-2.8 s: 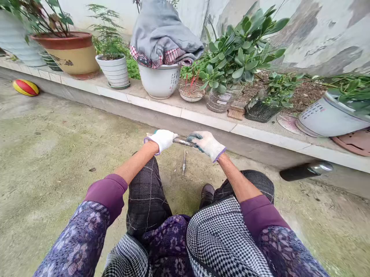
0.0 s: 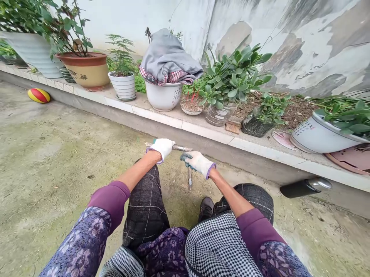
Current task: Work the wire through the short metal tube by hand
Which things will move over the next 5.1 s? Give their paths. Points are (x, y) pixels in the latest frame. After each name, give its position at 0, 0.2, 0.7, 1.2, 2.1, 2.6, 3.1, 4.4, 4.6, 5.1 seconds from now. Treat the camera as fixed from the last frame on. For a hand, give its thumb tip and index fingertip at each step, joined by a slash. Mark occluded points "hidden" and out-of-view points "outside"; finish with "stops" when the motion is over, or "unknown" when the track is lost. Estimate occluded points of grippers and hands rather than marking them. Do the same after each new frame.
wooden stick with wire-wrapped metal tube: (176, 148) (179, 157) (176, 147) (180, 158) (181, 146) (183, 158) (181, 145) (184, 150) (177, 143) (182, 153)
thin stick with silver metal tip: (190, 178) (189, 179) (189, 179) (188, 178) (190, 179) (190, 184) (190, 186) stops
left hand: (171, 148)/(172, 148) (172, 155)/(172, 158) (172, 148)/(172, 150) (177, 160)/(176, 161) (178, 152)/(178, 153) (176, 156)/(177, 158) (179, 149)/(178, 150) (181, 156)/(182, 157) (175, 148)/(175, 149) (179, 156)/(178, 157)
right hand: (183, 160)/(181, 161) (189, 158)/(188, 160) (181, 161)/(178, 163) (190, 155)/(190, 157) (188, 152)/(186, 154) (193, 157)/(190, 158) (186, 152)/(185, 153) (190, 151)/(191, 152) (184, 156)/(182, 157) (192, 153)/(190, 154)

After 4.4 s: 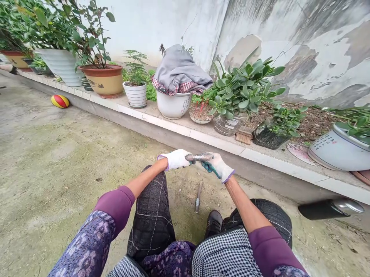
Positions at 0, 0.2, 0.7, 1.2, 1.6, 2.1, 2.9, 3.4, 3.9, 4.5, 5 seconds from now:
wooden stick with wire-wrapped metal tube: (194, 158) (187, 150) (192, 160) (188, 158) (187, 152) (192, 163) (191, 167) (182, 161) (187, 153) (188, 157) (191, 164)
thin stick with silver metal tip: (198, 197) (198, 196) (199, 199) (200, 198) (201, 199) (201, 199) (202, 202) (201, 201) (206, 204) (205, 203) (203, 207)
left hand: (190, 164)/(191, 164) (184, 155)/(184, 156) (189, 163)/(187, 165) (180, 157)/(182, 157) (183, 154)/(183, 155) (186, 164)/(186, 163) (187, 169)/(186, 171) (176, 161)/(177, 163) (183, 158)/(183, 158) (183, 158)/(182, 159) (185, 164)/(186, 165)
right hand: (200, 159)/(200, 160) (193, 164)/(191, 165) (202, 162)/(199, 162) (199, 158)/(196, 159) (194, 165)/(192, 166) (203, 159)/(201, 160) (199, 165)/(197, 165) (191, 170)/(188, 171) (195, 165)/(193, 166) (196, 163)/(194, 164) (203, 160)/(201, 162)

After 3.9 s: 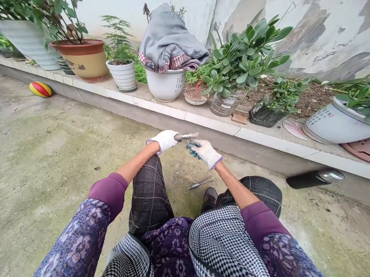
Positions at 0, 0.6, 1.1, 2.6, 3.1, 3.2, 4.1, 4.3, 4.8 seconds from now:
wooden stick with wire-wrapped metal tube: (181, 137) (182, 141) (185, 147) (184, 144) (182, 149) (185, 148) (181, 143) (181, 132) (184, 139)
thin stick with silver metal tip: (200, 184) (200, 183) (198, 187) (191, 185) (196, 188) (196, 188) (187, 186) (186, 183) (185, 183)
left hand: (177, 142)/(177, 142) (177, 143)/(177, 143) (180, 148)/(181, 149) (179, 145)/(179, 147) (175, 147)/(176, 148) (178, 149)/(179, 150) (178, 146)/(178, 147) (178, 138)/(178, 139) (179, 142)/(180, 143)
right hand: (189, 148)/(187, 149) (190, 146)/(188, 147) (198, 143)/(195, 145) (195, 141)/(193, 143) (193, 150)/(191, 153) (197, 147)/(195, 149) (192, 142)/(191, 144) (186, 144)/(185, 145) (193, 139)/(192, 141)

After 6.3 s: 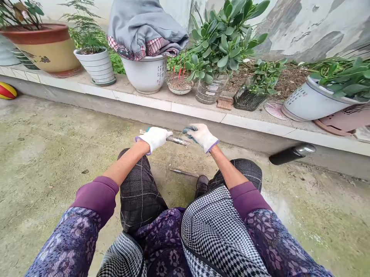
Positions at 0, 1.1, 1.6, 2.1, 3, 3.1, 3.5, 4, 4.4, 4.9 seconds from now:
wooden stick with wire-wrapped metal tube: (173, 139) (163, 125) (168, 127) (172, 139) (175, 128) (173, 123) (177, 128) (172, 129) (176, 131) (175, 132)
thin stick with silver metal tip: (184, 172) (181, 179) (180, 177) (173, 183) (180, 182) (182, 182) (189, 177) (180, 173) (175, 164) (170, 159)
left hand: (165, 138)/(168, 138) (159, 128)/(160, 128) (163, 129)/(164, 128) (168, 140)/(169, 142) (172, 132)/(172, 133) (171, 126)/(171, 128) (171, 130)/(173, 130) (163, 128)/(165, 129) (171, 131)/(173, 130) (166, 130)/(170, 131)
right hand: (185, 132)/(183, 134) (172, 142)/(171, 144) (179, 132)/(177, 133) (183, 135)/(182, 136) (180, 136)/(179, 138) (176, 140)/(174, 142) (189, 124)/(186, 126) (180, 133)/(177, 135) (185, 127)/(184, 129) (184, 129)/(183, 130)

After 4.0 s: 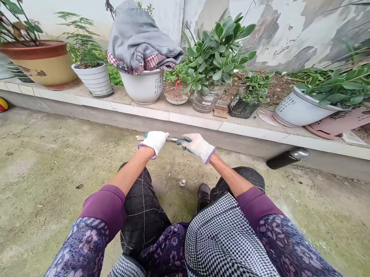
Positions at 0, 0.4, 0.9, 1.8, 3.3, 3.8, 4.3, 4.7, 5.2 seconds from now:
wooden stick with wire-wrapped metal tube: (172, 139) (176, 141) (175, 142) (176, 143) (169, 136) (175, 142) (167, 131) (173, 142) (166, 136)
thin stick with silver metal tip: (183, 185) (177, 175) (172, 171) (172, 168) stops
left hand: (163, 139)/(165, 139) (171, 141)/(173, 140) (166, 141)/(169, 141) (168, 142)/(172, 141) (162, 135)/(163, 135) (171, 143)/(172, 143) (163, 134)/(164, 134) (169, 143)/(169, 144) (160, 136)/(162, 135)
right hand: (180, 144)/(178, 145) (185, 137)/(184, 139) (185, 139)/(183, 140) (187, 135)/(185, 136) (179, 145)/(178, 147) (184, 135)/(185, 136) (177, 148)/(176, 149) (187, 136)/(184, 136) (179, 146)/(178, 147)

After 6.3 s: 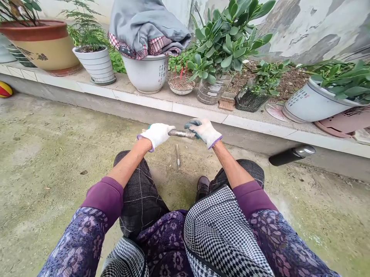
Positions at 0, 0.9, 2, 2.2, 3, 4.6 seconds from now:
thin stick with silver metal tip: (178, 156) (178, 157) (181, 159) (182, 160) (185, 162) (188, 163)
left hand: (171, 134)/(172, 134) (170, 134)/(172, 133) (165, 127)/(166, 127) (164, 131)/(166, 132) (166, 133)/(169, 133) (183, 144)/(179, 144)
right hand: (188, 127)/(186, 128) (184, 130)/(183, 129) (174, 141)/(173, 142) (182, 133)/(180, 134) (184, 133)/(183, 134) (182, 136)/(184, 136)

